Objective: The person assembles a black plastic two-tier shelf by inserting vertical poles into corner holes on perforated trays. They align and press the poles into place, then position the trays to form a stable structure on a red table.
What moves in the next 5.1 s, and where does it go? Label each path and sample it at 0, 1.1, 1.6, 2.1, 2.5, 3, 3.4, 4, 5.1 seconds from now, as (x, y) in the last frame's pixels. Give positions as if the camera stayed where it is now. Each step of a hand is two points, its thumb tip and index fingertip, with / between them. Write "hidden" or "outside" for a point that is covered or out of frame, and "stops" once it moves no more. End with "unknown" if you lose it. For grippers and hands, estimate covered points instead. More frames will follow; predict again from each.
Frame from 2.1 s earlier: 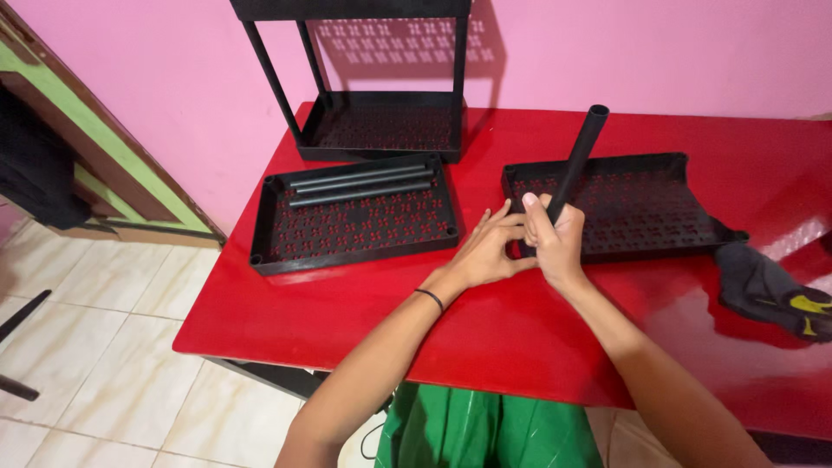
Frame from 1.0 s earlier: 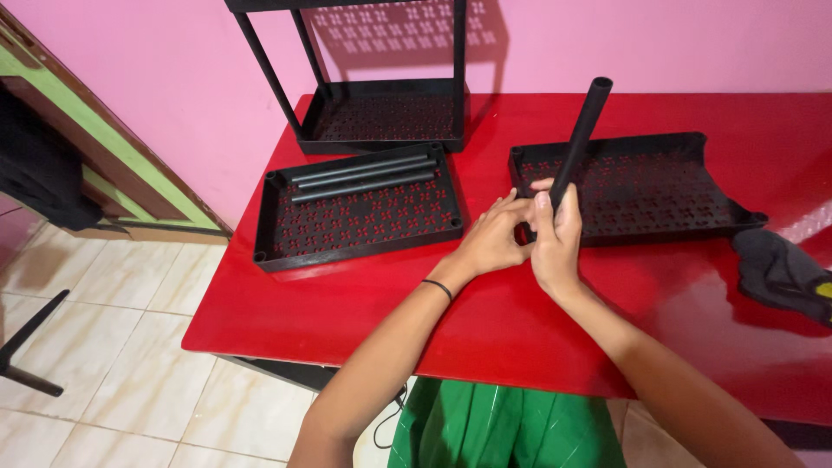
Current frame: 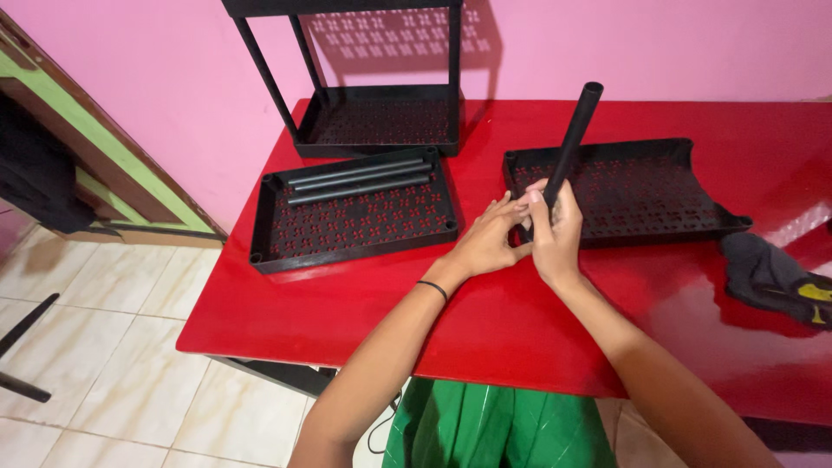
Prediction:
left hand: (535, 250)/(532, 219) (538, 249)/(526, 219) (536, 246)/(539, 211) (549, 248)/(542, 215) (541, 245)/(538, 202) (534, 247)/(540, 218) (543, 249)/(538, 221) stops
right hand: (535, 194)/(532, 193) (536, 192)/(531, 195) (538, 189)/(535, 200) (516, 200)/(552, 214) (533, 186)/(538, 191) (520, 189)/(546, 217) (519, 196)/(551, 214) (531, 189)/(540, 215) (548, 193)/(541, 181)

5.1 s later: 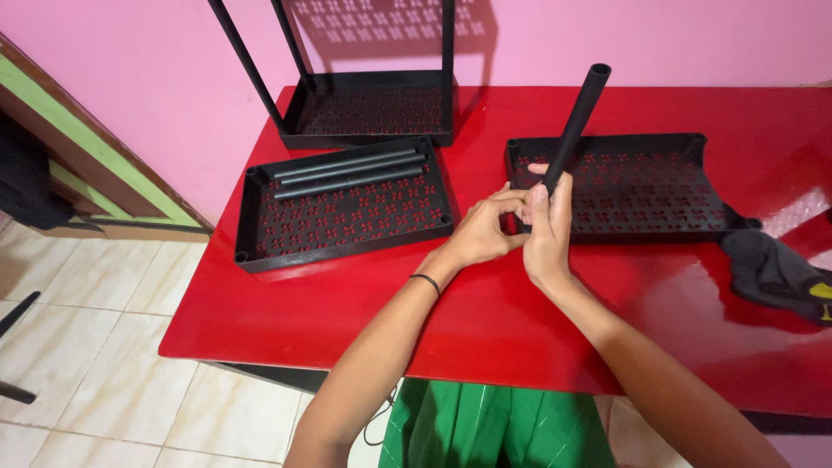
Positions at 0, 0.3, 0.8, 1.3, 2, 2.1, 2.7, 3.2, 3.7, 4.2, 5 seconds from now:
black perforated tray with curved cutout: (621, 187) (620, 189) (618, 192) (623, 187) (616, 186) (616, 184) (592, 171) (594, 174) (594, 174) (600, 175) (590, 168)
right hand: (540, 186)/(533, 173) (519, 177)/(533, 211) (516, 181)/(529, 205) (519, 180)/(532, 211) (531, 178)/(532, 189) (532, 181)/(526, 188) (518, 184)/(532, 214) (529, 185)/(525, 193) (512, 179)/(531, 217) (527, 177)/(527, 206) (521, 175)/(529, 207)

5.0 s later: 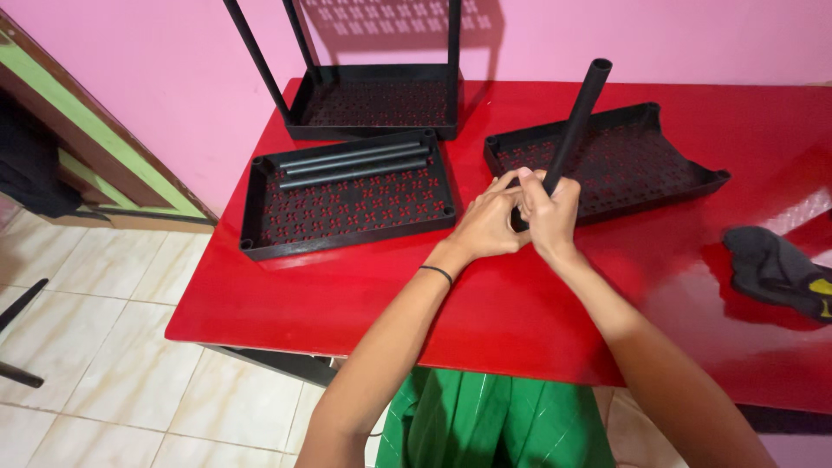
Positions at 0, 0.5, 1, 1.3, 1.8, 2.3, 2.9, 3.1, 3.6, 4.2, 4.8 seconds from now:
right hand: (526, 171)/(534, 203) (533, 181)/(537, 180) (512, 180)/(536, 204) (518, 173)/(532, 209) (531, 180)/(529, 184) (515, 179)/(532, 208) (520, 177)/(522, 200) (525, 192)/(534, 168) (506, 179)/(531, 202) (517, 183)/(531, 207) (513, 183)/(528, 209)

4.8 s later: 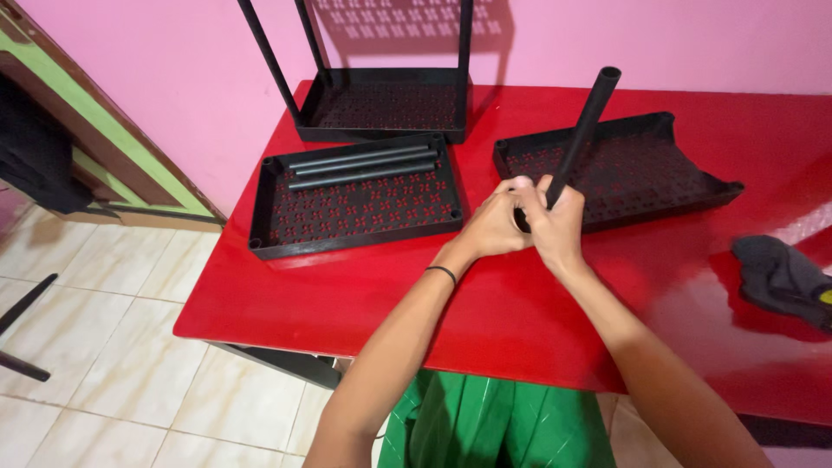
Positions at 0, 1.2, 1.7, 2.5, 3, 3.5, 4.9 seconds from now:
right hand: (524, 185)/(539, 211) (524, 178)/(536, 213) (538, 178)/(540, 205) (530, 179)/(554, 214) (542, 186)/(537, 192) (524, 181)/(535, 213) (534, 184)/(531, 194)

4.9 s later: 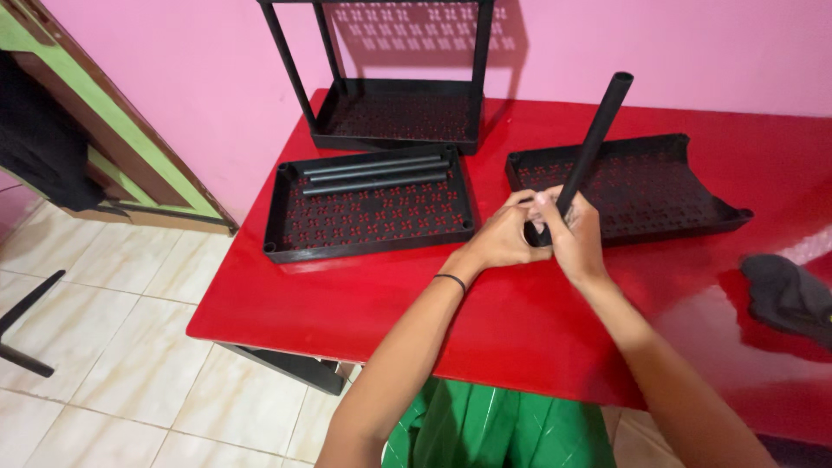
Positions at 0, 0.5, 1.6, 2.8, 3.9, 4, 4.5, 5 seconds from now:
black plastic pole: (588, 151) (584, 150) (404, 168) (384, 177) (384, 177) (384, 177) (384, 177) (455, 144)
black perforated tray with curved cutout: (618, 190) (618, 190) (633, 198) (613, 209) (625, 205) (625, 207) (619, 202) (622, 199)
black rectangular perforated tray: (370, 203) (370, 203) (370, 203) (370, 203) (370, 203) (370, 203) (389, 223) (469, 191)
left hand: (548, 256)/(549, 223) (549, 258)/(547, 238) (572, 262)/(558, 237) (565, 269)/(541, 250) (408, 242)/(397, 226) (385, 265)/(364, 233) (366, 272)/(373, 260) (437, 250)/(446, 238)
right hand: (545, 198)/(542, 208) (530, 192)/(544, 226) (447, 194)/(448, 187) (576, 222)/(577, 213) (598, 261)/(602, 244) (594, 262)/(597, 250) (589, 258)/(593, 246) (676, 207)/(669, 200)

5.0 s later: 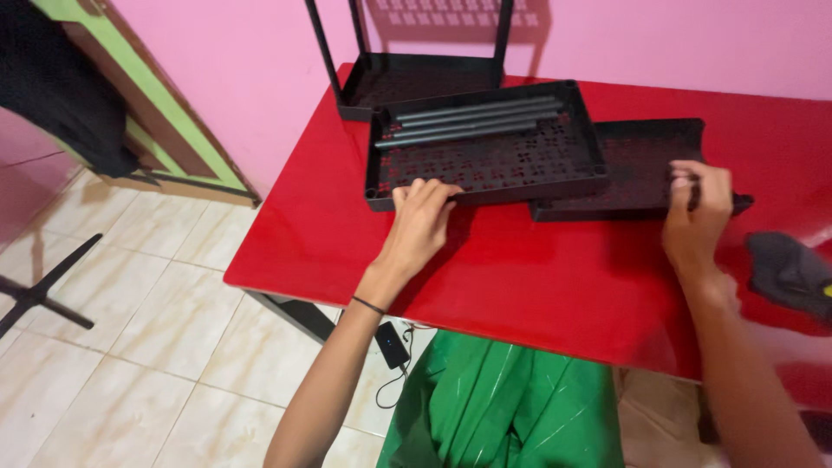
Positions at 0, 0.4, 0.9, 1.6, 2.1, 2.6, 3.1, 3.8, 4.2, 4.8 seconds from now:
black plastic pole: (474, 108) (565, 116) (615, 116) (612, 116) (618, 116) (617, 112) (618, 111) (628, 109) (623, 105) (635, 89)
black perforated tray with curved cutout: (633, 169) (614, 210) (643, 212) (642, 211) (643, 207) (636, 206) (634, 205) (622, 198) (615, 192) (635, 176)
black rectangular perforated tray: (484, 146) (583, 149) (628, 154) (627, 155) (634, 155) (631, 152) (630, 149) (629, 144) (624, 140) (643, 125)
left hand: (450, 205)/(459, 193) (534, 201)/(553, 187) (589, 206)/(612, 190) (588, 214)/(552, 133) (574, 213)/(533, 144) (578, 198)/(524, 136) (572, 198)/(523, 130) (558, 185)/(516, 131) (550, 180)/(509, 129) (552, 165)/(531, 125)
right hand: (684, 177)/(678, 170) (746, 174)/(745, 162) (775, 174)/(758, 165) (777, 166)/(747, 168) (786, 168)/(752, 169) (759, 171)/(757, 166) (744, 182)/(754, 174) (714, 176)/(746, 165) (660, 198)/(718, 164) (700, 187)/(745, 158)

